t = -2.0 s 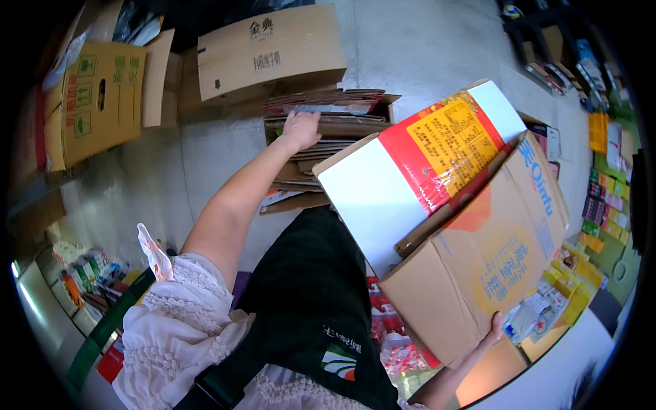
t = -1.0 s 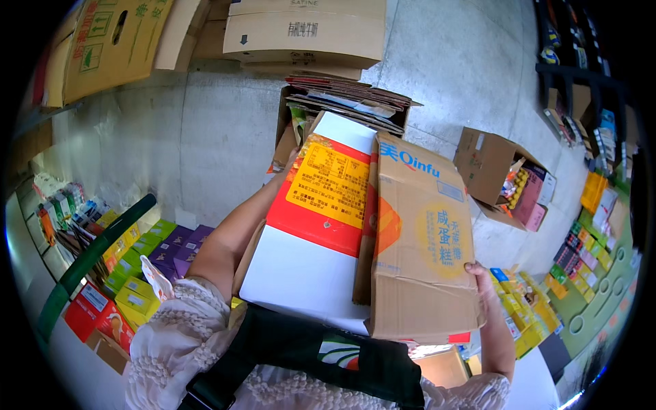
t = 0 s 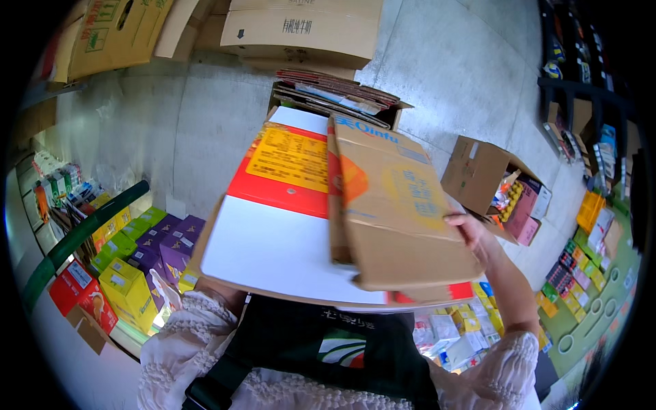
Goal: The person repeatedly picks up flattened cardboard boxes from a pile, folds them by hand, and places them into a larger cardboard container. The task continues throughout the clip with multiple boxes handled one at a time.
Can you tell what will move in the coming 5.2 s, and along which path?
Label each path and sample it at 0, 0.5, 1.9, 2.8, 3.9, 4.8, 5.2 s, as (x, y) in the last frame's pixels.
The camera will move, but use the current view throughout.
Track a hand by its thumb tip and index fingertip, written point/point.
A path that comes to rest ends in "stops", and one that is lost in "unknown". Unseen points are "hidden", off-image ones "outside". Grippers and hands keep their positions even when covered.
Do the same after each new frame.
flattened brown Qinfu box: (400, 203) (389, 221) (371, 96) (360, 143) (367, 96) (344, 64) (340, 85)
flattened red, white and yellow cardboard bundle: (282, 210) (261, 220) (298, 118) (292, 129) (302, 147) (302, 136) (302, 154)
left hand: (280, 193)/(275, 182) (272, 184)/(268, 173) (348, 151)/(344, 136) (262, 128)/(281, 121) (337, 100)/(316, 112) (348, 136)/(348, 131) (374, 143)/(377, 142)
right hand: (447, 226)/(432, 204) (439, 239)/(422, 217) (402, 168)/(395, 131) (420, 211)/(397, 182) (420, 127)/(404, 108) (386, 85)/(382, 70) (375, 121)/(363, 100)

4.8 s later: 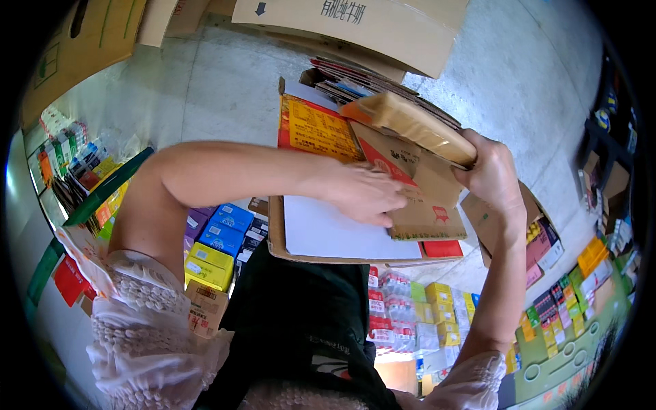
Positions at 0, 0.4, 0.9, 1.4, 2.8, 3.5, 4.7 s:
flattened brown Qinfu box: (410, 125) (395, 163) (403, 178) (376, 139) (413, 167) stops
flattened red, white and yellow cardboard bundle: (328, 200) (325, 203) (313, 202) (330, 186) (418, 223) (526, 198) (526, 198)
left hand: (388, 226)/(388, 209) (414, 211)/(417, 200) (356, 196)/(364, 181) (281, 126)/(278, 102) (315, 163)/(313, 149) (262, 170)/(262, 160) (272, 222)/(272, 218)
right hand: (456, 166)/(458, 141) (426, 208)/(421, 180) (433, 222)/(425, 194) (399, 155)/(392, 143) (418, 237)/(432, 223) (397, 281)/(410, 268) (415, 294)/(424, 284)

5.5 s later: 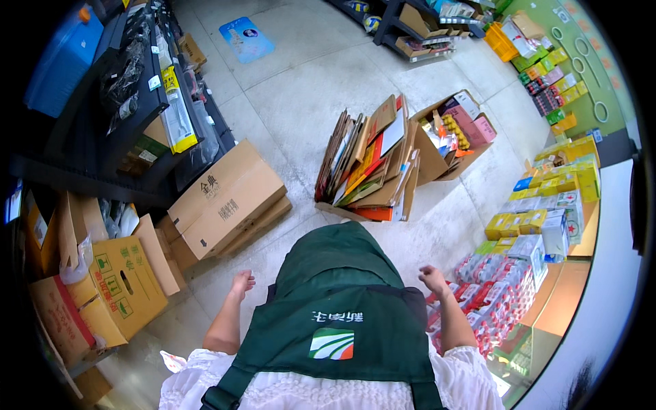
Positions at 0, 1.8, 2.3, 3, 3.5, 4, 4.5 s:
left hand: (249, 271)/(251, 272) (362, 362)/(364, 358) (264, 392)/(264, 389) (213, 399)/(215, 401) (131, 362)/(132, 360) (162, 369)/(165, 366) (191, 329)/(194, 327)

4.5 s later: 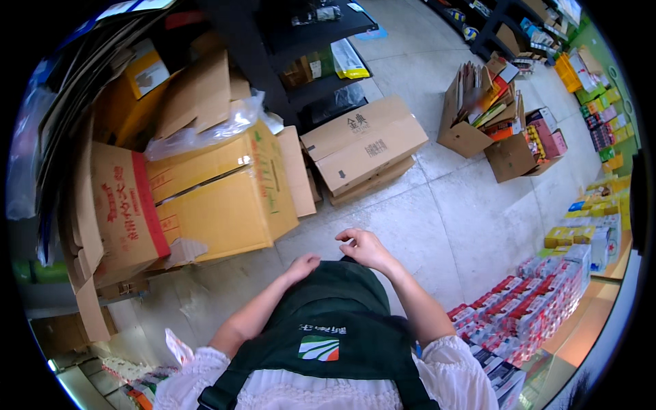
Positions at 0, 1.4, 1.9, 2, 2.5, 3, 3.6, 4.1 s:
large brown Satine carton: (364, 141) (375, 126) (402, 160) (405, 177) (414, 192) (445, 216) (452, 245) (438, 223)
left hand: (318, 261)/(319, 260) (365, 164)/(367, 157) (401, 215)/(407, 204) (410, 227)/(413, 219) (441, 229)/(439, 221) (452, 289)/(450, 280) (410, 276)/(404, 274) (383, 263)/(379, 248)
right hand: (344, 247)/(340, 238) (443, 173)/(440, 170) (414, 168)/(412, 169) (417, 184)/(416, 186) (437, 211)/(435, 211) (448, 228)/(446, 229) (478, 274)/(478, 271) (472, 226)/(470, 225)

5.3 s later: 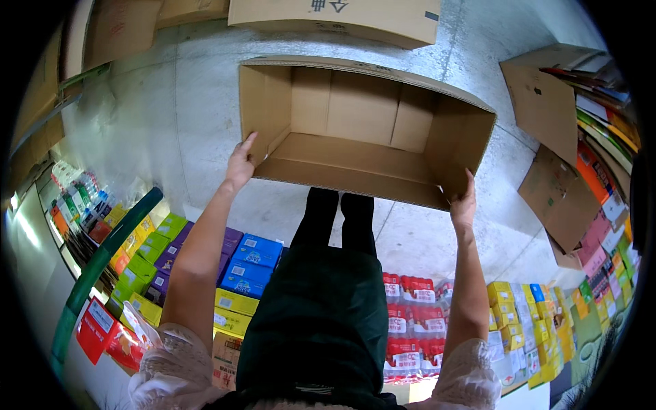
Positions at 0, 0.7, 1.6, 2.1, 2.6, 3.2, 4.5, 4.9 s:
large brown Satine carton: (359, 133) (347, 124) stops
flattened white box with pastry picture: hidden hidden (71, 275) (71, 275) (76, 271) (58, 280) (77, 270) (69, 279)
flattened purple and white box: hidden hidden hidden hidden (106, 281) (106, 281) (106, 281) (84, 251)
left hand: (247, 159)/(255, 133) (257, 256)/(260, 247) (111, 244)/(114, 238) (77, 255)/(82, 253) (91, 260)/(97, 259) (76, 286)/(82, 285) (83, 261)/(88, 267) (78, 265)/(83, 266)
right hand: (458, 195)/(466, 170) (400, 245)/(395, 235) (67, 219)/(70, 209) (44, 202)/(47, 200) (43, 202)/(45, 199) (60, 246)/(62, 251) (75, 239)/(76, 244) (73, 245)/(76, 245)

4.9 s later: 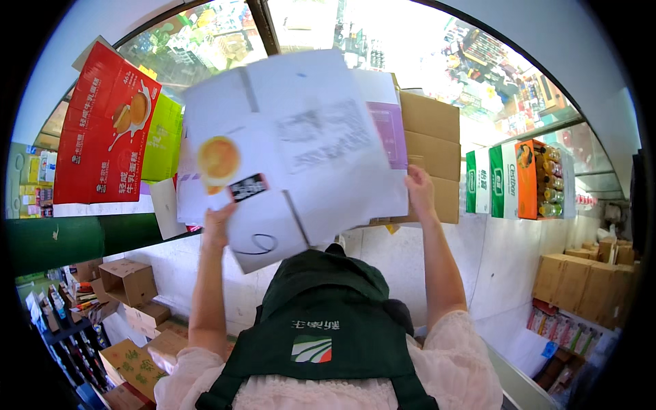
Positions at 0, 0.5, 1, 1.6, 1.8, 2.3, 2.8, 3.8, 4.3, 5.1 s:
flattened white box with pastry picture: (287, 159) (208, 169) (212, 150) (217, 177) (162, 171) (222, 164) (311, 164) (286, 192) (167, 247) (101, 320)
flattened purple and white box: (387, 143) (345, 151) (375, 144) (353, 137) (337, 145) hidden hidden (379, 103) (96, 103) hidden
left hand: (233, 207)/(232, 196) (154, 255)/(156, 239) (154, 217)/(162, 198) (195, 213)/(192, 202) (154, 232)/(146, 219) (171, 223)/(163, 198) (261, 192)/(250, 181) (249, 213)/(245, 201) (181, 329)/(163, 297) (134, 331)/(137, 325)
right hand: (399, 181)/(410, 166) (387, 187)/(399, 172) (476, 177)/(479, 148) (348, 183)/(344, 149) (330, 183)/(314, 162) (325, 201)/(316, 184) (377, 262)/(373, 245) (395, 189)/(391, 186) (319, 263)/(331, 224) (103, 264)/(107, 258)

